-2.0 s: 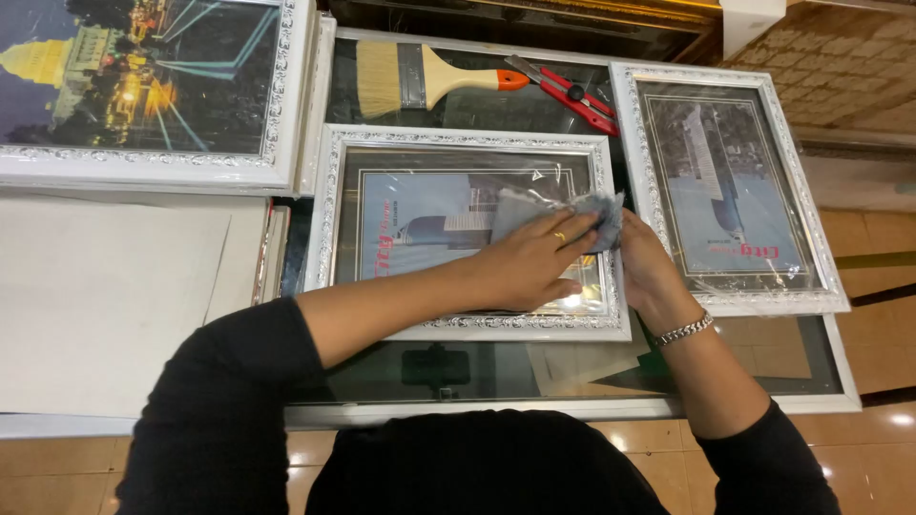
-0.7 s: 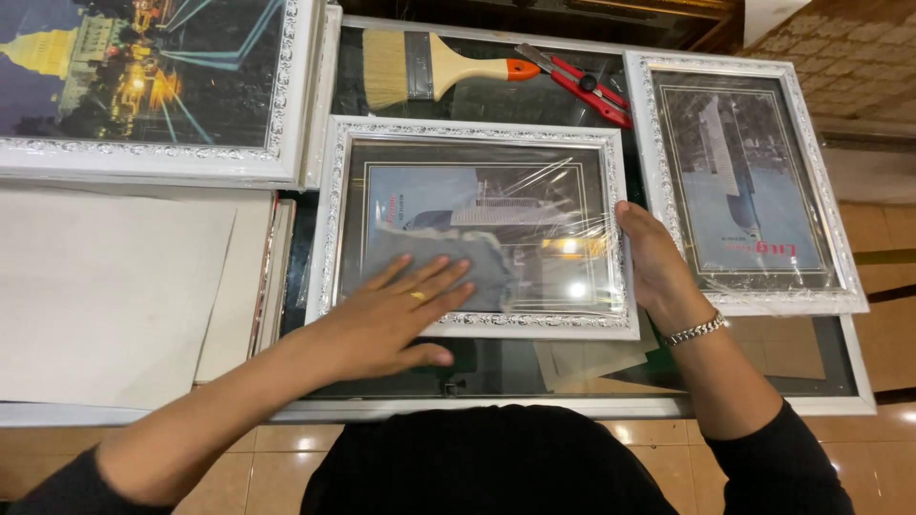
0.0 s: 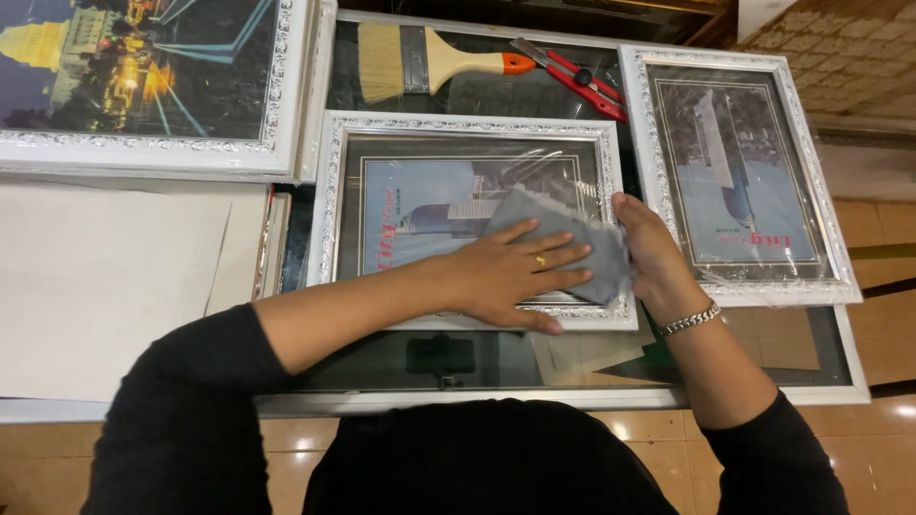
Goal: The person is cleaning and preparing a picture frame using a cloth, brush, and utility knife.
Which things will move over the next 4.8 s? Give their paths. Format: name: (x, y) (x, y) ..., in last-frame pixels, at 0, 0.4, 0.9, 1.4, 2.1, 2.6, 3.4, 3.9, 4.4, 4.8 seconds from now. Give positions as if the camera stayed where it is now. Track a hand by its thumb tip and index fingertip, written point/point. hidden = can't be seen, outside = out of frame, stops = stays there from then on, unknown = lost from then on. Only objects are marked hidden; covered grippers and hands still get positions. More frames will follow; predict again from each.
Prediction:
frayed blue-gray cloth: (558, 246) (431, 206) (533, 200) (433, 172) (575, 158) (562, 271) (480, 268) (425, 184) (407, 189) (385, 207)
left hand: (556, 330)/(587, 272) (457, 263)/(463, 203) (553, 264)/(567, 208) (464, 226)/(465, 168) (613, 224)/(607, 157) (563, 351)/(586, 289) (486, 332)/(510, 287) (451, 239)/(452, 181) (436, 239)/(418, 181) (422, 274)/(392, 199)
right hand: (621, 195)/(610, 194) (607, 189)/(600, 187) (611, 191)/(602, 185) (617, 196)/(607, 189) (611, 210)/(601, 196) (618, 197)/(611, 195) (609, 185)/(598, 182) (615, 190)/(612, 188) (608, 187)/(605, 183) (616, 189)/(617, 186)

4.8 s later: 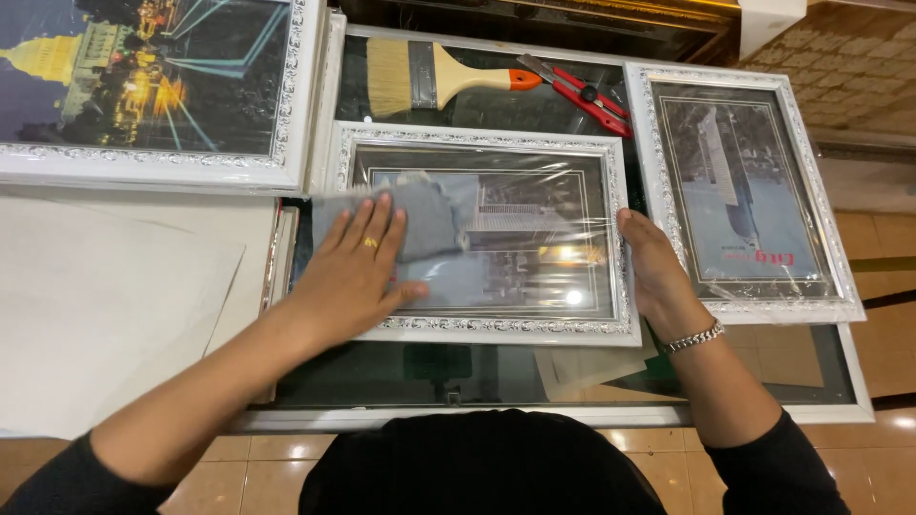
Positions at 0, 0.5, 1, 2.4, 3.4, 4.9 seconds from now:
frayed blue-gray cloth: (392, 222) (388, 230) (463, 163) (546, 183) (486, 156) (515, 218)
left hand: (428, 289)/(398, 213) (421, 286)/(392, 217) (514, 207)/(479, 145) (534, 236)/(542, 195) (475, 194)/(509, 164) (509, 249)/(516, 244)

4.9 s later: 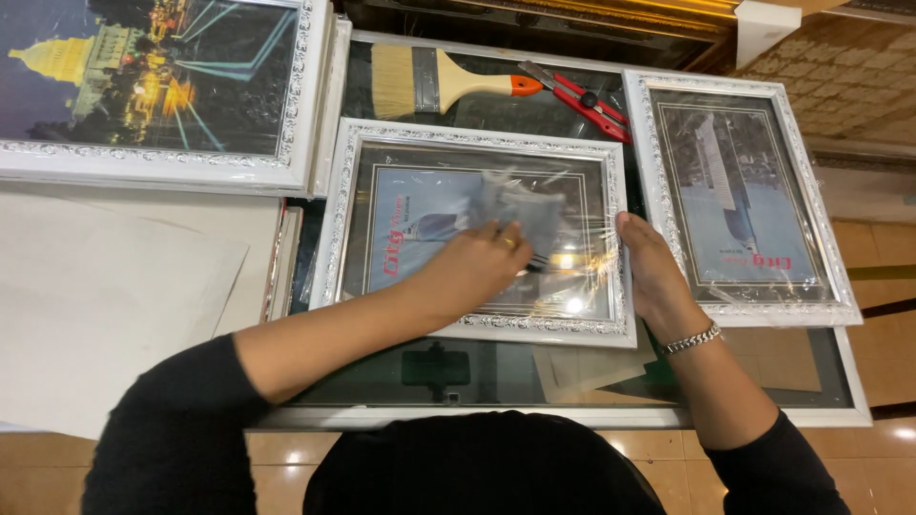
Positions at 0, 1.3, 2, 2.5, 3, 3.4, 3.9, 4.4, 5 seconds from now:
frayed blue-gray cloth: (515, 219) (385, 268) (599, 260) (575, 249) (548, 151) (503, 256) (444, 140) (424, 225) (392, 232)
left hand: (509, 250)/(517, 244) (337, 301)/(379, 286) (572, 262)/(593, 263) (564, 247)/(573, 241) (539, 155)/(550, 143) (481, 275)/(495, 271) (419, 156)/(444, 147) (386, 243)/(415, 236) (361, 261)/(385, 253)

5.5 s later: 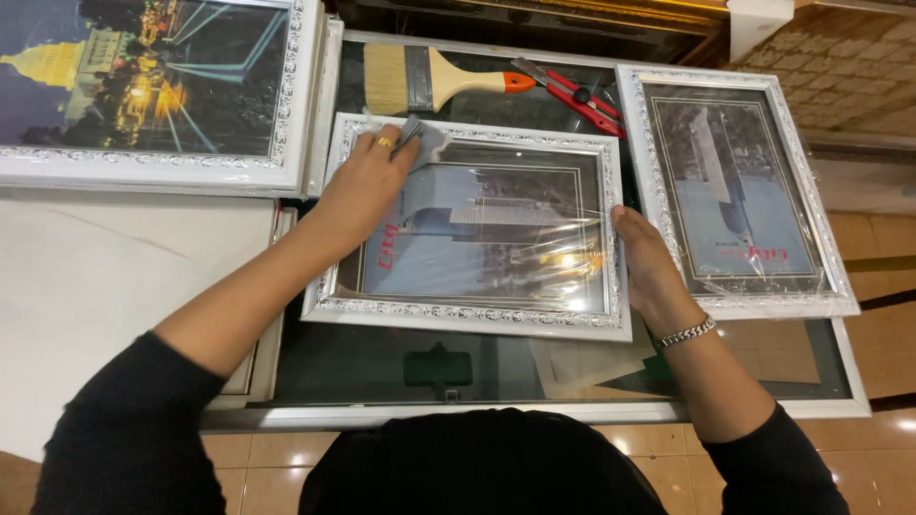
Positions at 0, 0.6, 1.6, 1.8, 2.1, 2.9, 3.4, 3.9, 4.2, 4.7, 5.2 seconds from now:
white ornate picture frame with tower print: (471, 226) (471, 229) (480, 233) (492, 233) (509, 208) (533, 126) (494, 254) (477, 241) (475, 239) stops
frayed blue-gray cloth: (414, 145) (577, 136) (509, 114) stops
left hand: (395, 162)/(416, 142) (549, 157)/(572, 152) (324, 244)/(310, 218) (347, 219)/(331, 202) (346, 211)/(352, 196) (342, 135)/(342, 72) (314, 251)/(342, 244) (325, 263)/(348, 239) (322, 265)/(345, 239) (324, 262)/(350, 232) (453, 271)/(468, 250)
right hand: (610, 205)/(607, 197) (617, 205)/(611, 201) (638, 204)/(625, 217) (662, 199)/(648, 214) (679, 194)/(661, 188) (694, 154)/(686, 111) (667, 270)/(638, 248) (629, 273)/(597, 249) (637, 271)/(590, 249) (619, 250)/(593, 244) (583, 143)/(580, 138)

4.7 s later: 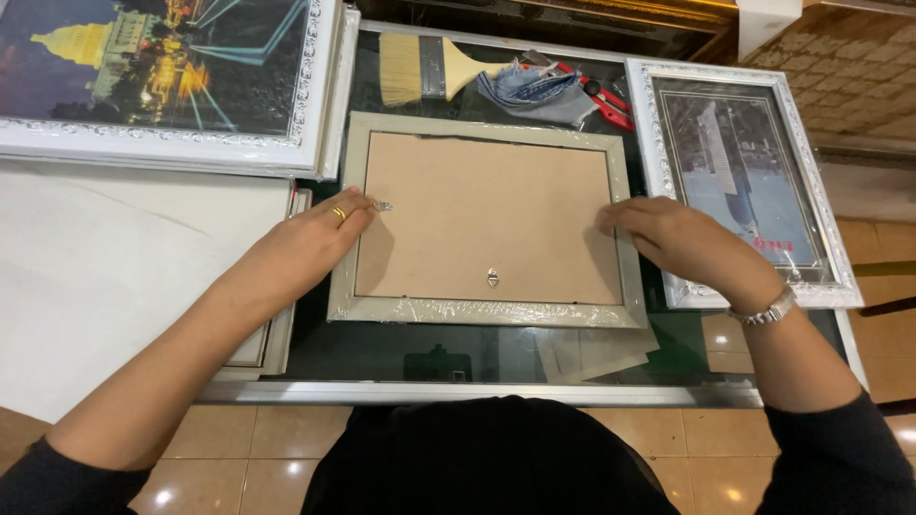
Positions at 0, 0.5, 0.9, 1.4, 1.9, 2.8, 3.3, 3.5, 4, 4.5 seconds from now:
frayed blue-gray cloth: (535, 93) (535, 93) (507, 76) (537, 62) stops
wide paintbrush with orange-tipped handle: (445, 69) (445, 69) (445, 69) (457, 21) (567, 142) (682, 226) (679, 164) (672, 146) (683, 245) (609, 235)
left hand: (342, 239)/(367, 210) (467, 252)/(482, 232) (452, 224)/(449, 212) (444, 224)/(446, 213) (438, 232)/(444, 216) (438, 229)/(446, 213) (439, 228)/(445, 214) (439, 229)/(447, 212) (435, 226)/(445, 209) (408, 157)/(415, 146)
right hand: (630, 235)/(604, 229) (595, 133)/(591, 128) (529, 49)/(525, 50) (504, 29)/(499, 11) (656, 191)/(630, 148) (681, 248)/(663, 218) (682, 176)/(674, 160) (670, 149)/(666, 136) (695, 262)/(713, 265) (605, 251)/(593, 244)

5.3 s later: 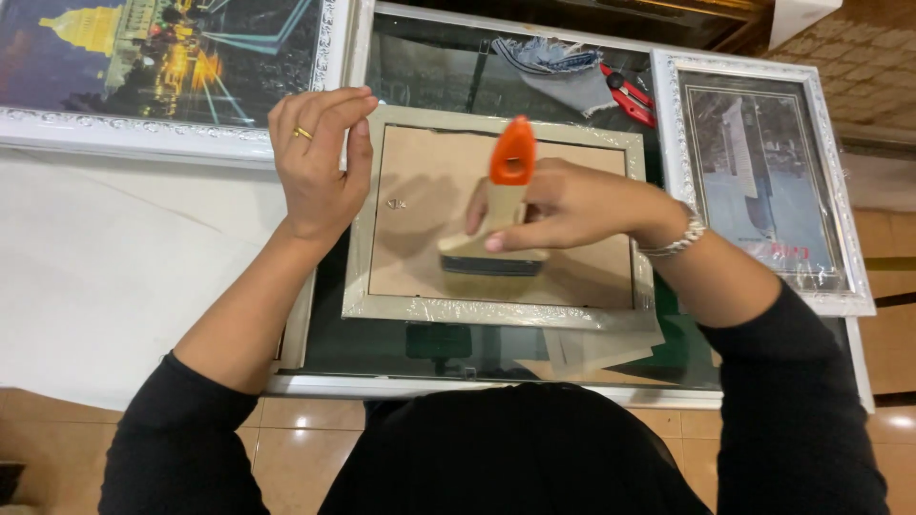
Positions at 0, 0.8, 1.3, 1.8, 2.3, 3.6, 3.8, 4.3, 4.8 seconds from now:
wide paintbrush with orange-tipped handle: (499, 225) (448, 121) (454, 96) (437, 71) (597, 112) (677, 223) (691, 147) (705, 108) (612, 141)
left hand: (362, 120)/(373, 104) (337, 104)/(342, 85) (410, 13)/outside (370, 130)/(367, 91) (406, 154)/(402, 116) (416, 158)/(422, 131) (418, 157)/(420, 133) (414, 158)/(419, 133) (410, 158)/(420, 139)
right hand: (498, 246)/(480, 231) (440, 119)/(441, 102) (451, 81)/(457, 66) (438, 76)/(436, 46) (609, 121)/(602, 100) (673, 219)/(660, 208) (691, 135)/(698, 126) (711, 102)/(709, 84) (626, 128)/(617, 107)

